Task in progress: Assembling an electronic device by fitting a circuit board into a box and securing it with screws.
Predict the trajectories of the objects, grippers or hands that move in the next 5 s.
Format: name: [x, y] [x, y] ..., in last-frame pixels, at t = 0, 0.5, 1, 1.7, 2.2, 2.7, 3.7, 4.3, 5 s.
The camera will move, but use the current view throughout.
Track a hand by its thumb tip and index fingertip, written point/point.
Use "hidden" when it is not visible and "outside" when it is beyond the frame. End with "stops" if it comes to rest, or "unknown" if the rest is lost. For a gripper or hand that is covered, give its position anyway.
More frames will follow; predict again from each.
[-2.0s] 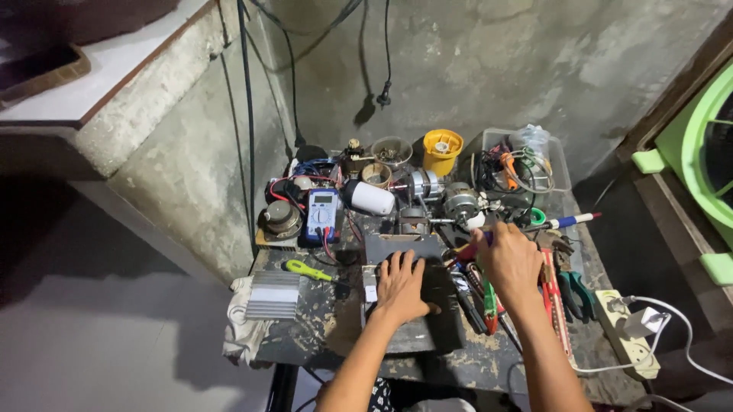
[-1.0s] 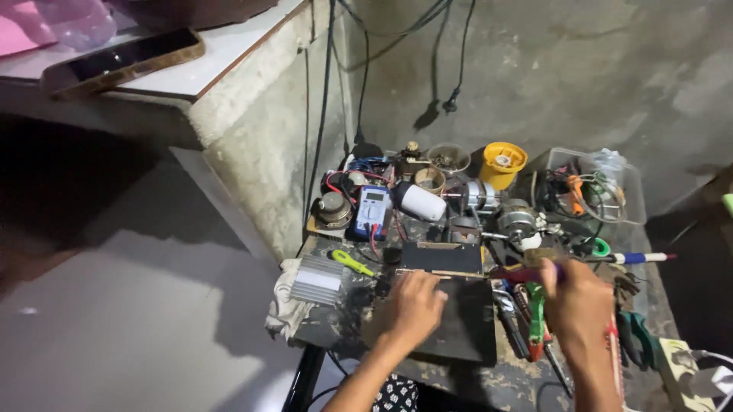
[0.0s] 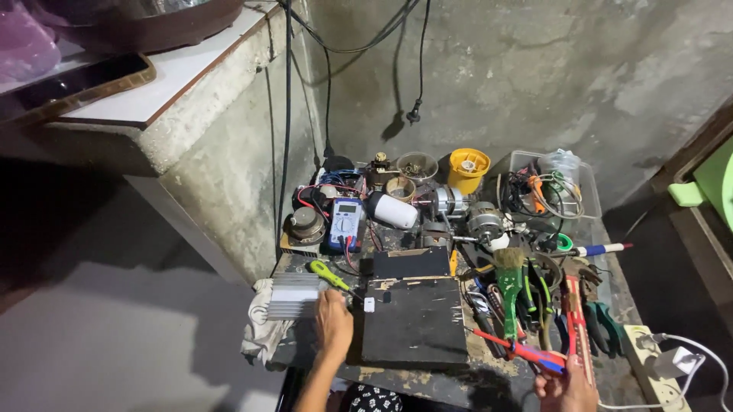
red and blue screwdriver: [521, 350] [482, 342] [485, 341] [499, 353] [528, 374] [495, 403] outside outside [429, 336]
left hand: [337, 308]/[342, 300] [417, 333]/[422, 328] [416, 330]/[421, 326] [448, 329]/[449, 322] [456, 338]/[461, 327] [471, 338]/[485, 334] [469, 359]/[483, 347] [367, 285]/[369, 292] [386, 298]/[383, 303]
right hand: [572, 353]/[548, 356] [540, 343]/[519, 336] [544, 343]/[524, 337] [524, 352]/[528, 357] [552, 374]/[558, 382] [487, 354]/[481, 346] [496, 376]/[495, 377] [487, 365]/[485, 368] [423, 295]/[425, 296]

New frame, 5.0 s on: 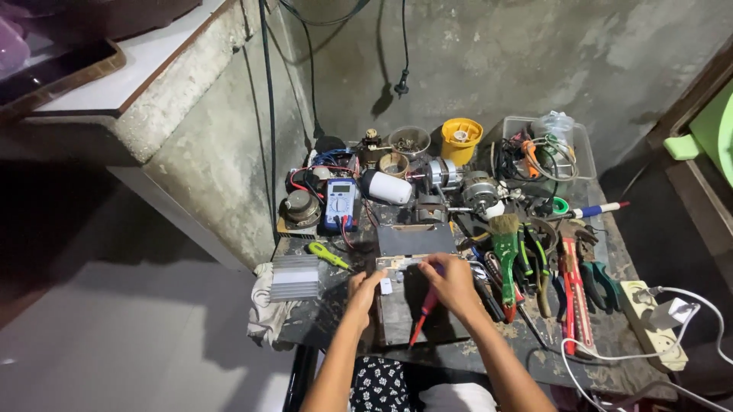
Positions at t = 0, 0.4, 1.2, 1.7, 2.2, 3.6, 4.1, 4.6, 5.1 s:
red and blue screwdriver: [428, 304] [416, 299] [418, 288] [453, 256] [448, 259] [399, 231] [429, 239] [428, 233] [424, 235]
black wooden box: [421, 286] [422, 284] [428, 283] [429, 283] [429, 282] [423, 285] [440, 290] [438, 285] [438, 284]
left hand: [385, 272]/[382, 278] [380, 274]/[378, 281] [392, 268]/[386, 273] [399, 268]/[394, 257] [398, 258]/[398, 256] [394, 263]/[378, 256] [414, 274]/[390, 257] [412, 273]/[374, 256] [412, 274]/[374, 254]
right hand: [420, 266]/[422, 267] [402, 262]/[403, 263] [398, 256]/[404, 249] [471, 244]/[470, 250] [461, 266]/[465, 256] [393, 237]/[401, 225] [430, 242]/[434, 225] [430, 221]/[445, 216] [421, 220]/[434, 217]

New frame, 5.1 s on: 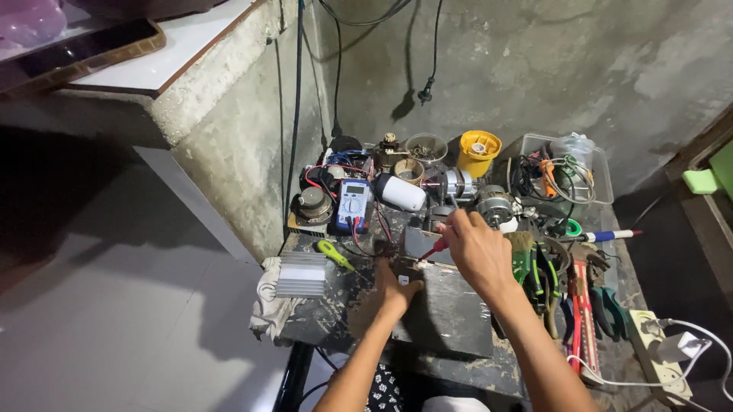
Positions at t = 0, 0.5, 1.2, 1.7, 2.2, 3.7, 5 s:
right hand: [438, 230]/[452, 228] [448, 227]/[464, 219] [447, 234]/[448, 224] [441, 231]/[466, 237] [454, 233]/[463, 230] [456, 243]/[454, 224] [455, 247]/[449, 226]

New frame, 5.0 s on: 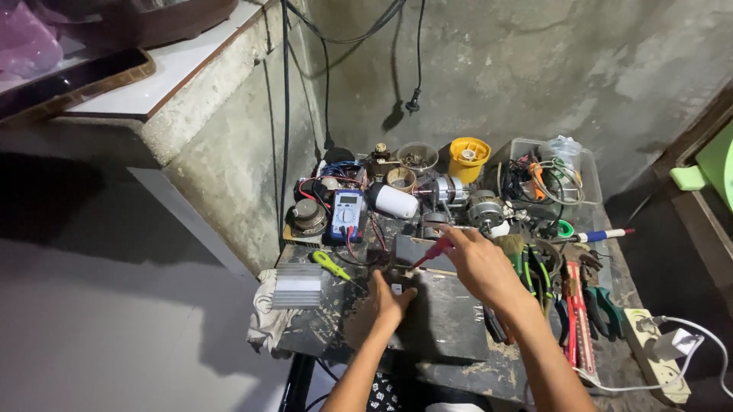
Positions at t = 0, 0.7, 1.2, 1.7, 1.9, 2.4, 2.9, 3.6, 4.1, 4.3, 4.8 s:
red and blue screwdriver: [435, 250] [435, 258] [429, 255] [431, 253] [425, 257] [426, 259] [423, 259] [425, 255] [419, 264] stops
right hand: [446, 252]/[440, 231] [441, 245]/[449, 248] [432, 242]/[446, 245] [437, 240]/[444, 234] [430, 254]/[425, 246] [432, 251]/[440, 245] [423, 250]/[435, 247] [435, 251]/[431, 240] [419, 260]/[418, 249] [427, 246]/[433, 242] [428, 252]/[428, 238]

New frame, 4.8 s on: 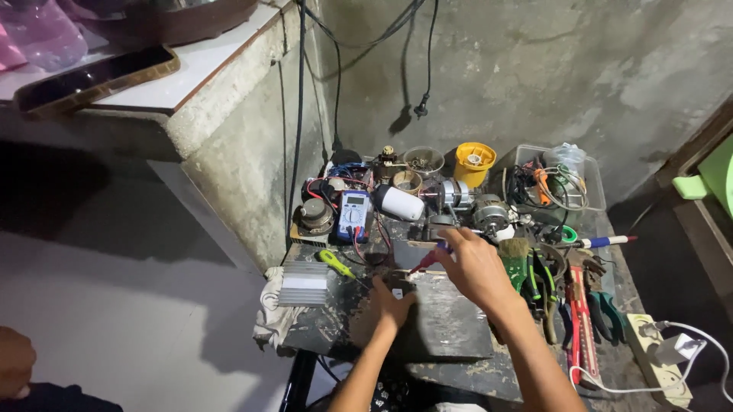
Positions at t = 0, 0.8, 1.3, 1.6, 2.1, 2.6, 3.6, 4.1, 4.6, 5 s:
right hand: [436, 252]/[436, 238] [437, 250]/[449, 253] [431, 247]/[436, 239] [434, 251]/[447, 251] [422, 249]/[440, 251] [431, 245]/[448, 248] [435, 250]/[443, 245] [435, 259]/[432, 247] [437, 259]/[427, 245] [440, 257]/[428, 239]

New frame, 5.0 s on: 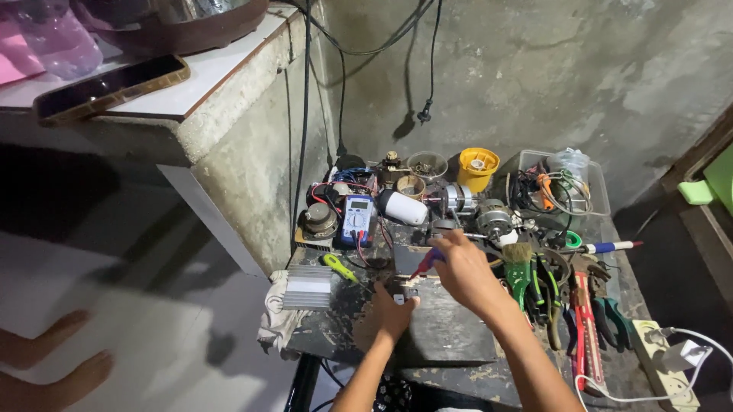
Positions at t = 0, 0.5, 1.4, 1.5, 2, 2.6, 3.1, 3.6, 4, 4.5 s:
right hand: [441, 262]/[429, 245] [436, 263]/[428, 244] [433, 265]/[422, 246] [423, 257]/[434, 261] [429, 251]/[451, 255] [425, 244]/[444, 247] [428, 253]/[443, 243] [434, 258]/[436, 239] [418, 254]/[441, 253] [426, 254]/[436, 247]

